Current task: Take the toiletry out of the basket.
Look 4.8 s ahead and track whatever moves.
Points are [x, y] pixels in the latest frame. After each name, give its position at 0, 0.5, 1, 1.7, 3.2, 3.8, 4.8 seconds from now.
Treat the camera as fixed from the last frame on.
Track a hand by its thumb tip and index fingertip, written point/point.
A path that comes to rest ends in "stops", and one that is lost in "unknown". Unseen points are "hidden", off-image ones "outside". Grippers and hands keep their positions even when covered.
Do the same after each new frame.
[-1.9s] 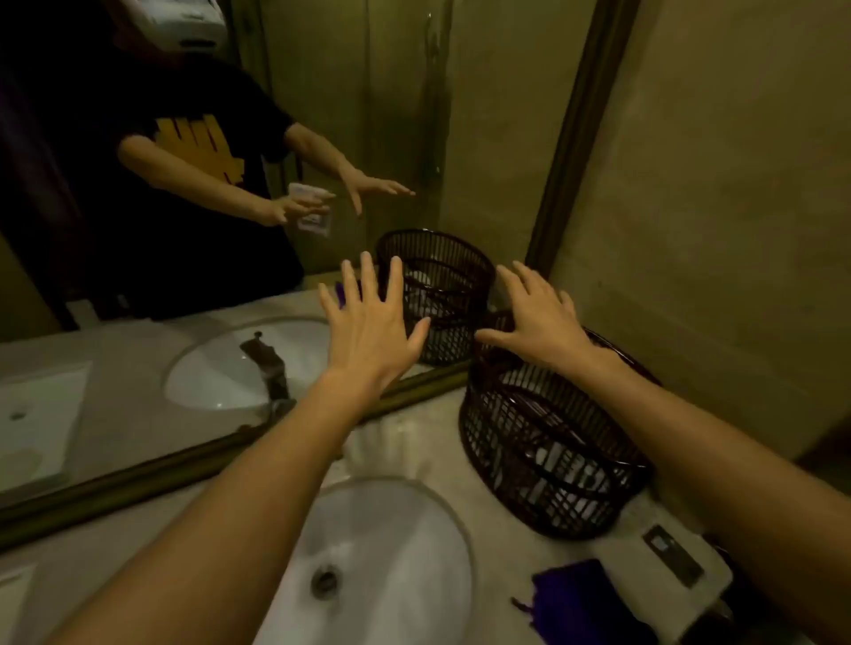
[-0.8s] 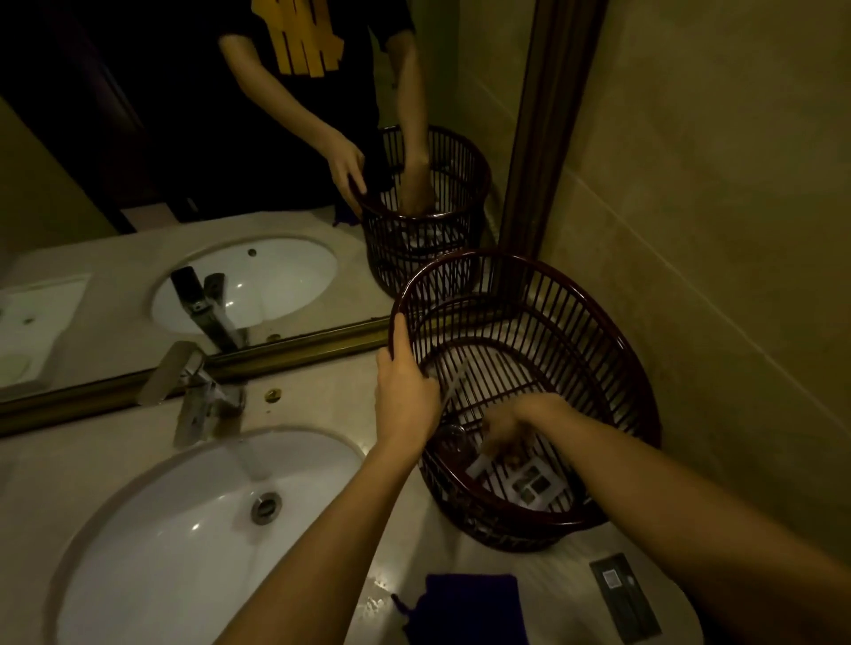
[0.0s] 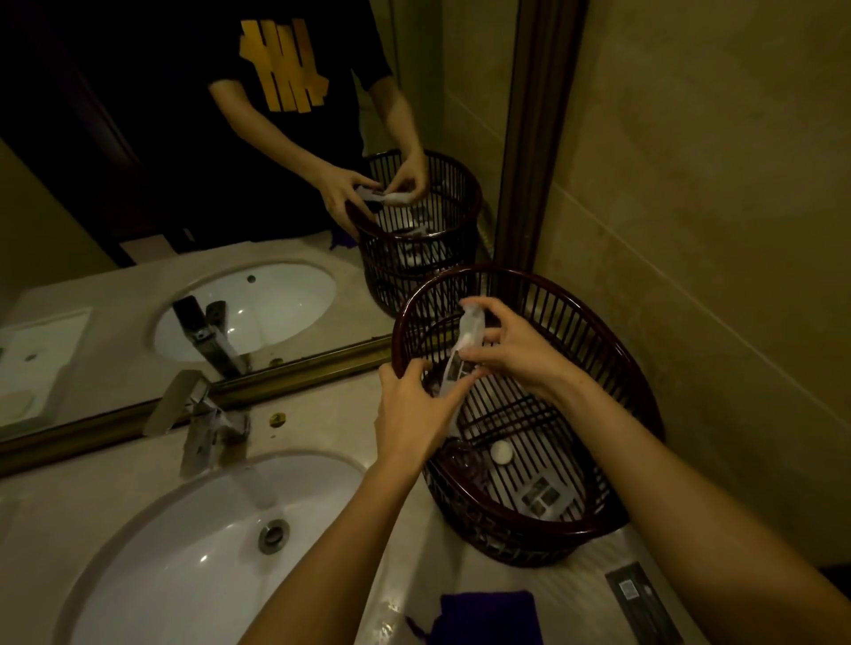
wrapped toothbrush packet: [460, 362] [438, 352] [430, 349] [426, 307] hidden hidden hidden
wrapped white comb packet: [457, 401] [457, 401] [472, 374] [500, 327] [455, 396] [461, 405] hidden
small white sachet with dark label: [543, 496] [543, 496] [543, 496] [543, 496] [558, 498] [450, 363] hidden
left hand: [475, 372]/[432, 361] [444, 370]/[447, 389] [435, 369]/[437, 387] [435, 330]/[445, 325] [465, 367]/[471, 348] [428, 340]/[470, 341] unknown
right hand: [460, 355]/[462, 303] [454, 313]/[441, 307] [438, 416]/[442, 426] [505, 315]/[510, 281] [530, 480]/[529, 454] [472, 346]/[471, 354] unknown

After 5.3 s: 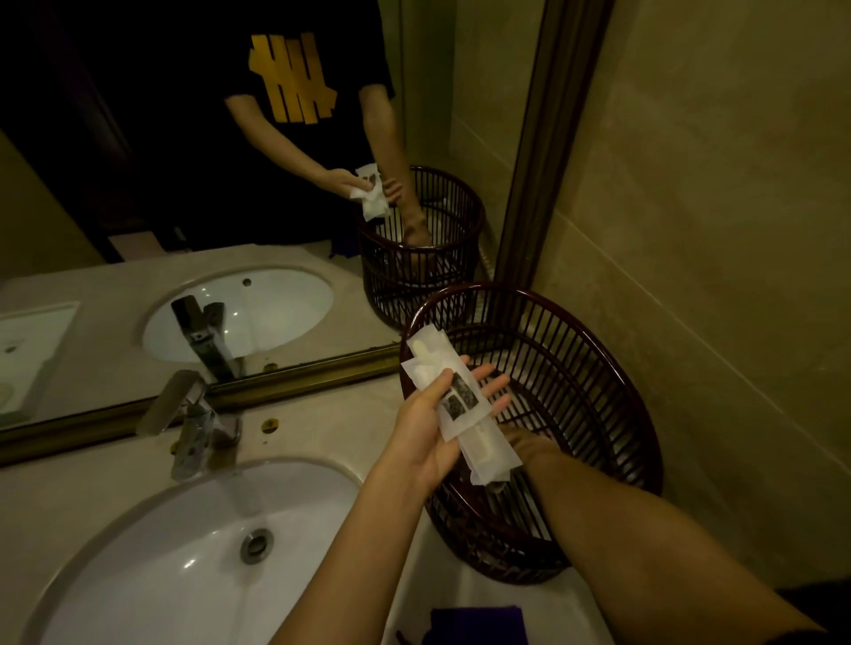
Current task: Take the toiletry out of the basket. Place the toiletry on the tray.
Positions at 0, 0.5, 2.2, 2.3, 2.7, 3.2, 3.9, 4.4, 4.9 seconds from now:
wrapped white comb packet: hidden [463, 405] [457, 405] [458, 405] [388, 419] outside outside outside outside
small white sachet with dark label: hidden [455, 397] [456, 394] [456, 395] [371, 410] outside outside outside outside
small round white soap: hidden [508, 410] [447, 385] [447, 386] [373, 394] outside outside outside outside
purple translucent cup: hidden hidden hidden hidden [461, 364] [63, 522] outside outside outside

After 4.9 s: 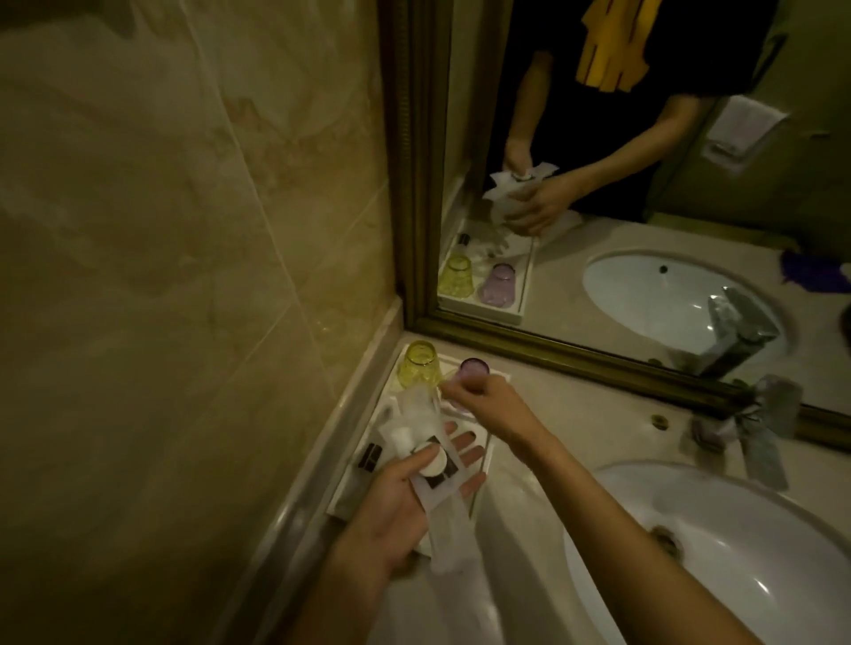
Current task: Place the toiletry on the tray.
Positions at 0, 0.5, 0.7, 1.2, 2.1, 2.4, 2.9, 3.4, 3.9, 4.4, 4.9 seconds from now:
wrapped toothbrush packet: hidden hidden hidden hidden [410, 483] [394, 485] [422, 502] [385, 496] [370, 487] [415, 457] [400, 463]
wrapped white comb packet: [436, 487] [444, 491] [439, 492] [408, 467] [416, 494] [399, 498] [425, 497] [442, 468] [454, 478] [442, 494] [442, 494]
small white sachet with dark label: [435, 469] [440, 482] [437, 482] [408, 446] [457, 447] [468, 462] stops
small round white soap: [432, 460] [445, 465] [445, 479] [457, 525] [450, 537] stops
left hand: [441, 451]/[456, 433] [458, 460]/[472, 444] [438, 449]/[461, 447] [401, 427]/[420, 421] [416, 463]/[429, 452] [398, 468]/[411, 453] [427, 476]/[440, 454] [396, 478]/[405, 460] [376, 472]/[387, 453] [406, 500]/[420, 489] [403, 514]/[403, 477]
right hand: [441, 383]/[449, 403] [442, 481]/[447, 453] [455, 470]/[462, 466] [454, 512]/[455, 517] [467, 450]/[470, 468] [468, 464]/[479, 476] [404, 438]/[435, 452] [452, 425]/[454, 428] [446, 442]/[463, 427] [425, 405]/[435, 412] [414, 418]/[425, 422]

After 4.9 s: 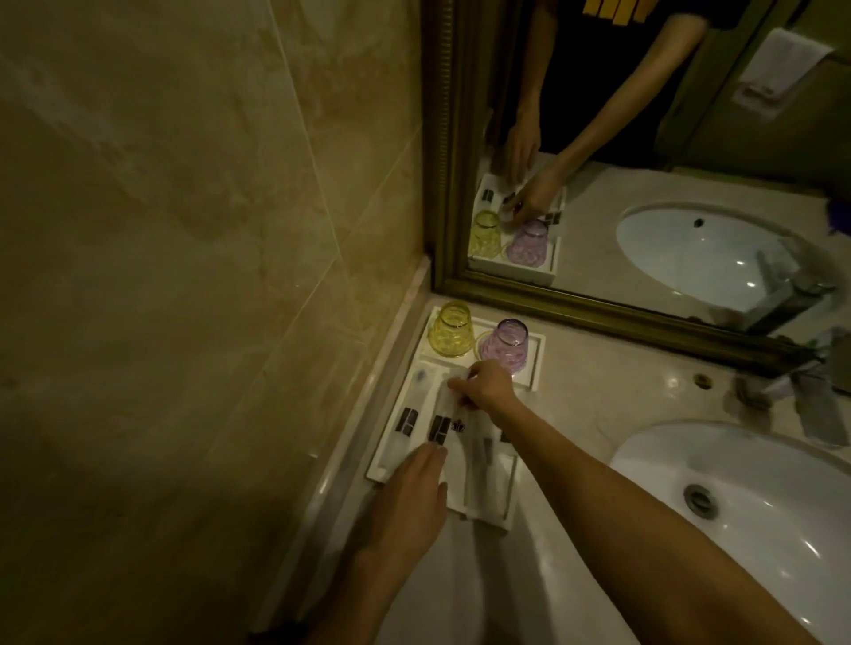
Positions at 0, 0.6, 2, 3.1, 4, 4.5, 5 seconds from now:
wrapped white comb packet: [487, 455] hidden [474, 438] [468, 440] stops
left hand: [449, 479]/[445, 442] [459, 503]/[447, 456] [471, 475]/[482, 458] [476, 503]/[477, 464] [495, 483]/[501, 439] [461, 490]/[472, 434] [466, 499]/[471, 448]
right hand: [450, 382]/[461, 387] [450, 421]/[446, 402] [489, 424]/[496, 436] [512, 414]/[531, 394] [503, 429]/[510, 412] [505, 425]/[508, 406] [494, 502]/[494, 488]

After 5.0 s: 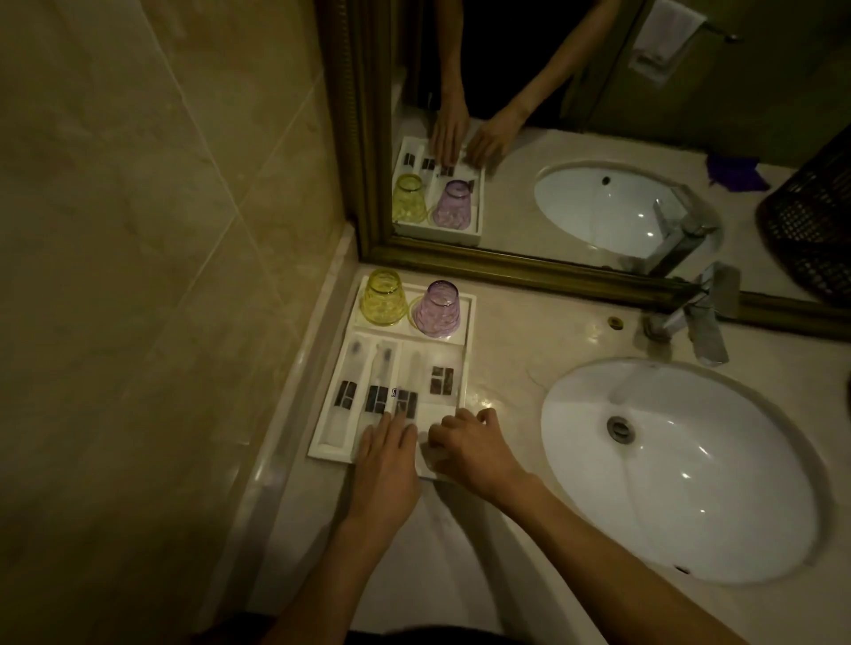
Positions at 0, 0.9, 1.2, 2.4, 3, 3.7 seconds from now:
left hand: [412, 459]/[412, 410] [406, 444]/[410, 395] [401, 452]/[404, 400] [392, 300]/[374, 263] [389, 300]/[381, 269] [441, 206]/[433, 132]
right hand: [439, 458]/[438, 445] [427, 310]/[447, 280] [426, 311]/[435, 286] [437, 313]/[446, 288] [438, 313]/[446, 288] [482, 204]/[521, 142]

